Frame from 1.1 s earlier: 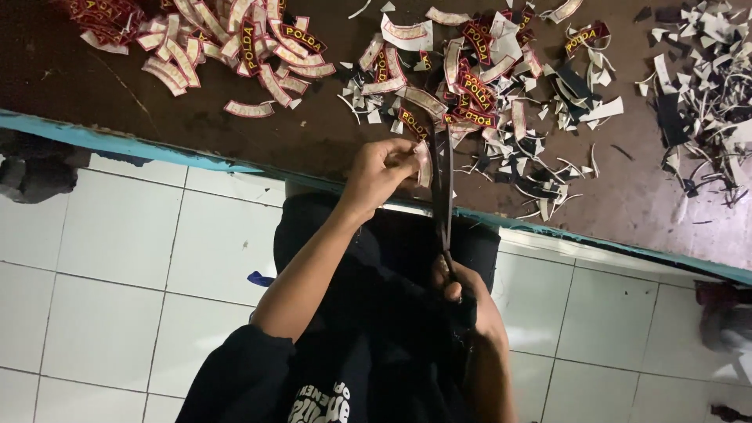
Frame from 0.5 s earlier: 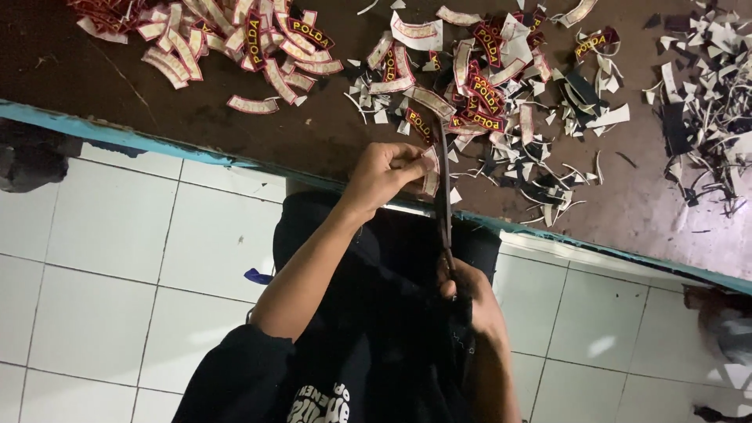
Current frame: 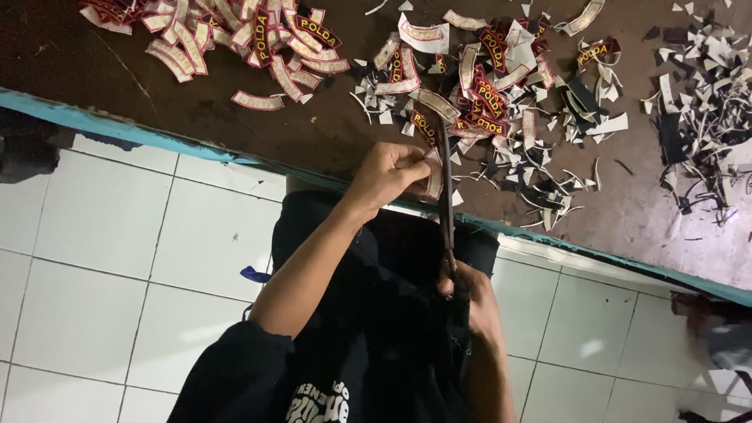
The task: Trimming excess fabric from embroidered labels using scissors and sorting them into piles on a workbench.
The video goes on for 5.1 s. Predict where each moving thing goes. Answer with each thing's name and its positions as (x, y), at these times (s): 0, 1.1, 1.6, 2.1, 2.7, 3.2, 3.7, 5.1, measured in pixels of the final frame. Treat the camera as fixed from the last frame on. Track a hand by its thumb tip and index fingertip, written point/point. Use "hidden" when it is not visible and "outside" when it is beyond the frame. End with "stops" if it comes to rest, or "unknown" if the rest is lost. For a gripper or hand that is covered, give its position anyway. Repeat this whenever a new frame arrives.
curved embroidered label: (434, 175) (433, 179) (433, 184) (428, 186) (431, 164) (434, 153) stops
left hand: (438, 162)/(438, 165) (443, 166)/(440, 169) (437, 172)/(436, 180) (437, 172)/(438, 179) (431, 172)/(430, 143) (434, 162)/(429, 136) (437, 159)/(427, 133) (437, 164)/(431, 140)

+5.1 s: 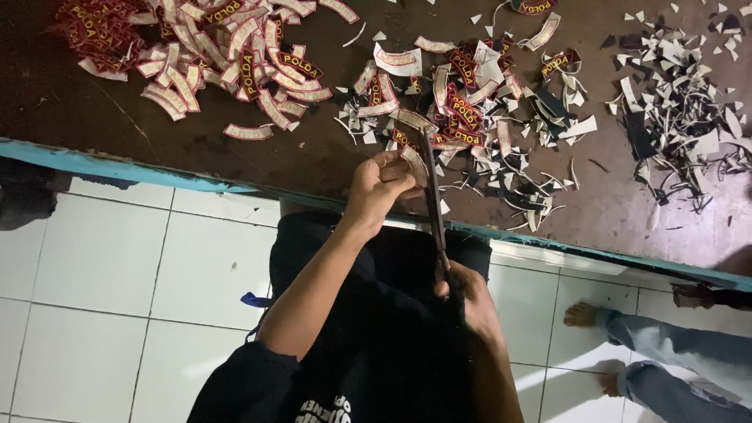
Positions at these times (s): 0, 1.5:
large dark scissors: (437, 221) (462, 215)
right hand: (430, 286)/(438, 293) (443, 278)/(448, 289)

